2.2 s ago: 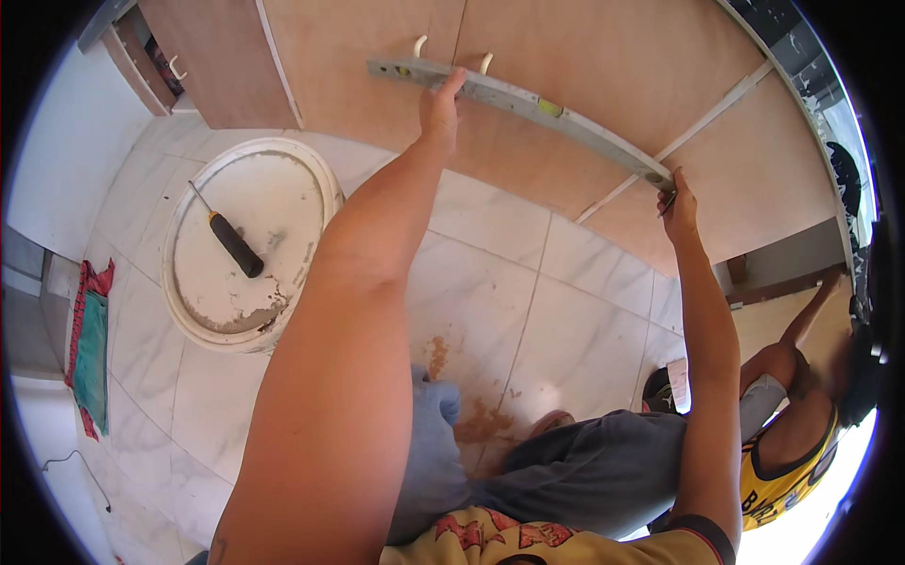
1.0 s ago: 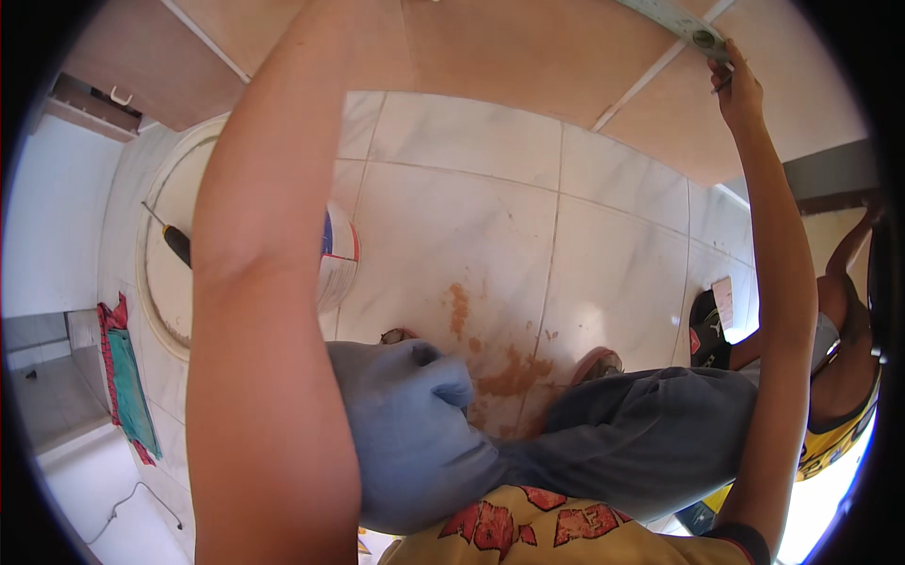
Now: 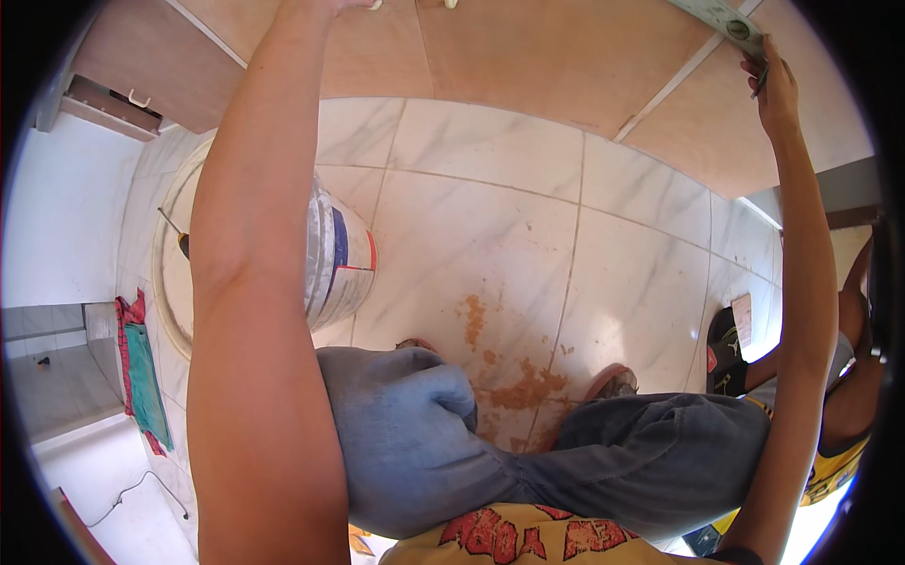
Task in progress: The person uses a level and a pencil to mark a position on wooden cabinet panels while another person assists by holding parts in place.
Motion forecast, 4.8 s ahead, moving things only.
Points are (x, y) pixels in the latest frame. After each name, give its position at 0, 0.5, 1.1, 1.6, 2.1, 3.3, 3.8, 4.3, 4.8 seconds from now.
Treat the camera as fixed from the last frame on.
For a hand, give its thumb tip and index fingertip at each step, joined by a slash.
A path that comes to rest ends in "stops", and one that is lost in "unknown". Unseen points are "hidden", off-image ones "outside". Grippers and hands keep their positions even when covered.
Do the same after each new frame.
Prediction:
gray metal spirit level: (704, 11) (693, 9) (715, 41) outside outside (586, 102) (571, 83) (554, 62) (568, 40)
pencil: (758, 86) (759, 88) (750, 99) (745, 103) (748, 103) (747, 145) (731, 147) (715, 149) (702, 141)
left hand: outside outside outside outside outside outside outside outside outside/(371, 20)
right hand: (764, 38)/(753, 44) (763, 43)/(754, 48) (751, 52)/(740, 57) (752, 49)/(735, 61) (756, 59)/(739, 63) (754, 99)/(743, 109) unknown

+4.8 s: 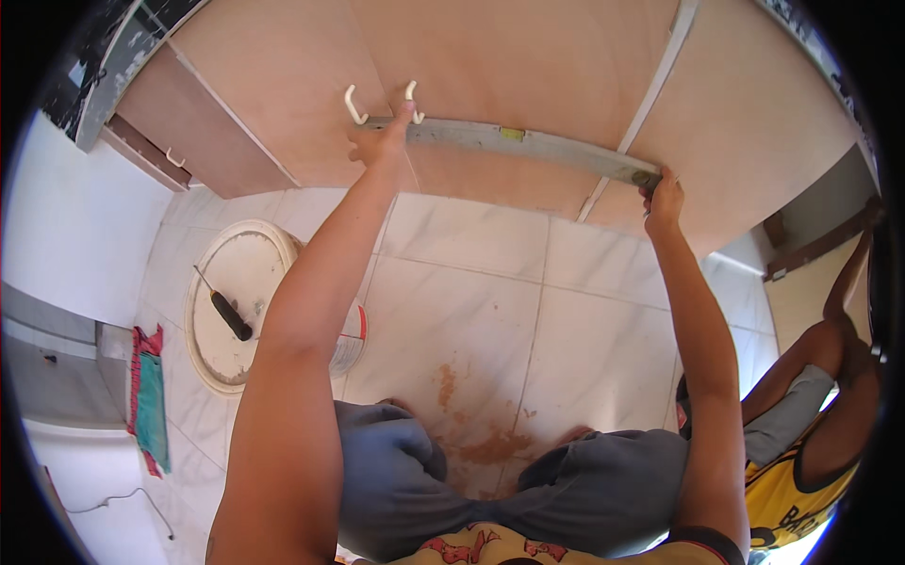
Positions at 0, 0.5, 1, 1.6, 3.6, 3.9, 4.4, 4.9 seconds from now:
gray metal spirit level: (512, 140) (515, 138) (512, 138) (510, 139) (503, 135) stops
pencil: (648, 209) (655, 203) (668, 213) (666, 214) (672, 181) (660, 180) (636, 167) (628, 162)
left hand: (414, 110)/(356, 130) (416, 104)/(411, 123) (410, 105)/(395, 128) (411, 102)/(411, 120) (401, 102)/(407, 112) stops
right hand: (666, 164)/(655, 173) (663, 159)/(655, 167) (652, 176)/(652, 180) (657, 183)/(655, 187) (668, 178)/(663, 171) (660, 180)/(656, 179) (636, 171)/(632, 165) (630, 169)/(630, 169)

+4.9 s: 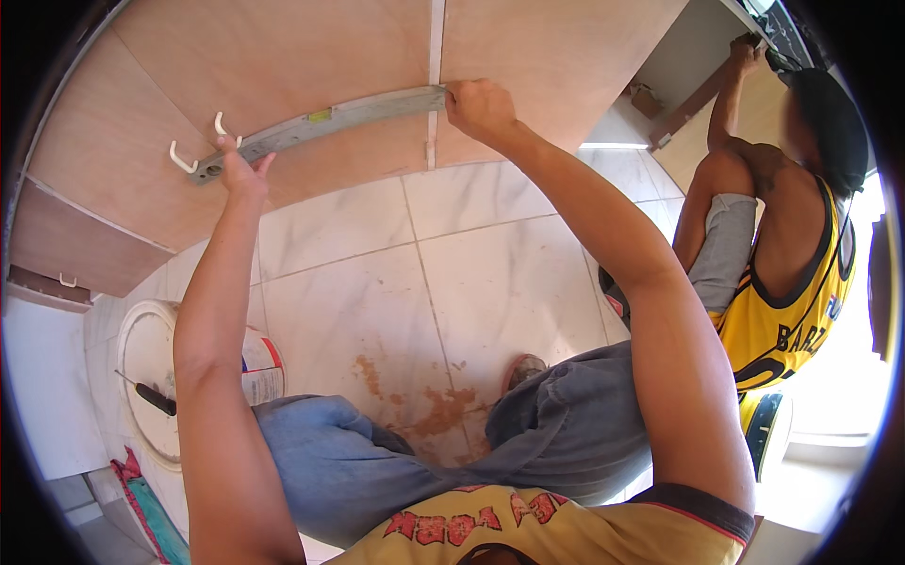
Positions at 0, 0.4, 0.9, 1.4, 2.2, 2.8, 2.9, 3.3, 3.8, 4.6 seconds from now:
gray metal spirit level: (322, 121) (324, 122) (323, 122) (345, 113) (407, 108) (472, 96) stops
pencil: (448, 90) (441, 88) (486, 93) (499, 110) (516, 132) hidden hidden hidden hidden hidden
left hand: (223, 133)/(240, 139) (222, 135)/(242, 141) (218, 139)/(240, 141) (251, 128)/(265, 132) (256, 142)/(252, 140) (314, 120)/(313, 121) (315, 117)/(314, 119) (319, 116)/(321, 120) (323, 112)/(325, 118) (350, 96)/(346, 104)
right hand: (451, 95)/(453, 97) (455, 97)/(456, 100) (479, 106)/(481, 100) (465, 85)/(460, 101) (517, 85)/(510, 101) (537, 83)/(536, 94) (536, 81)/(534, 93) (533, 77)/(525, 92) stops

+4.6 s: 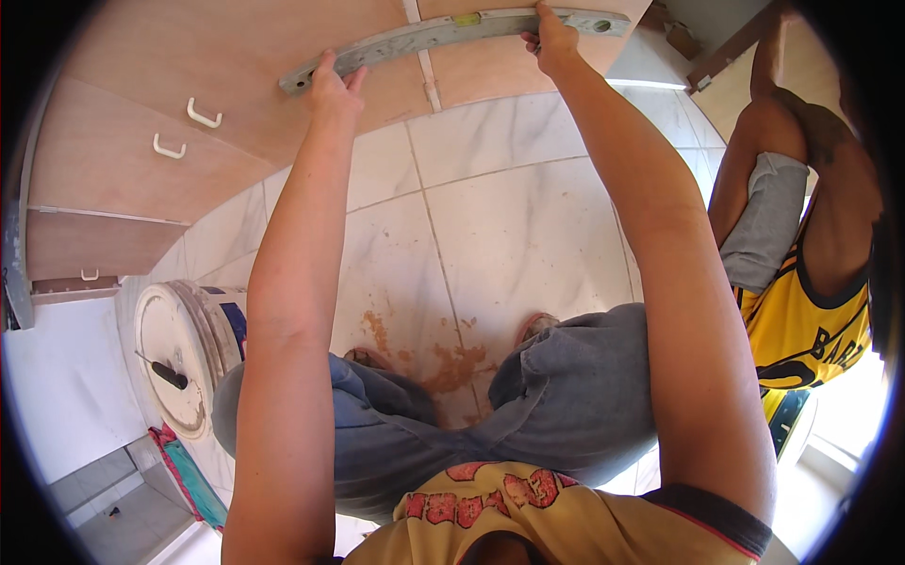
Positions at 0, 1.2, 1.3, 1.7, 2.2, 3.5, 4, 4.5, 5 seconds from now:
left hand: (332, 46)/(333, 55) (329, 48)/(333, 56) (330, 48)/(334, 55) (413, 28)/(400, 38) (420, 29)/(394, 40) (397, 25)/(386, 36) (402, 27)/(380, 40) (400, 26)/(384, 38) (437, 31)/(398, 37)

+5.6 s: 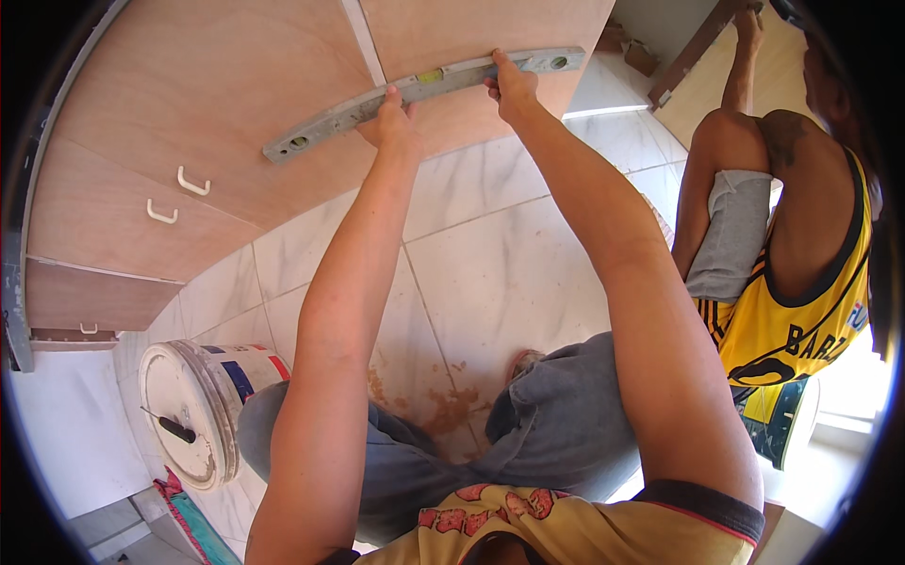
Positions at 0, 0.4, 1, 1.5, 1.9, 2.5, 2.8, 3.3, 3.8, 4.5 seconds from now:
pencil: hidden hidden hidden hidden (551, 76) (578, 56) (568, 54) stops
left hand: (398, 91)/(363, 100) (398, 92)/(364, 101) (398, 93)/(362, 103) (393, 84)/(432, 99) stops
right hand: (496, 49)/(497, 66) (496, 50)/(495, 66) (493, 50)/(495, 66) (494, 49)/(490, 63) (535, 65)/(530, 75) (575, 57)/(573, 54) (574, 53)/(567, 49) (567, 55)/(557, 55) (573, 57)/(565, 54) (572, 55)/(565, 56)

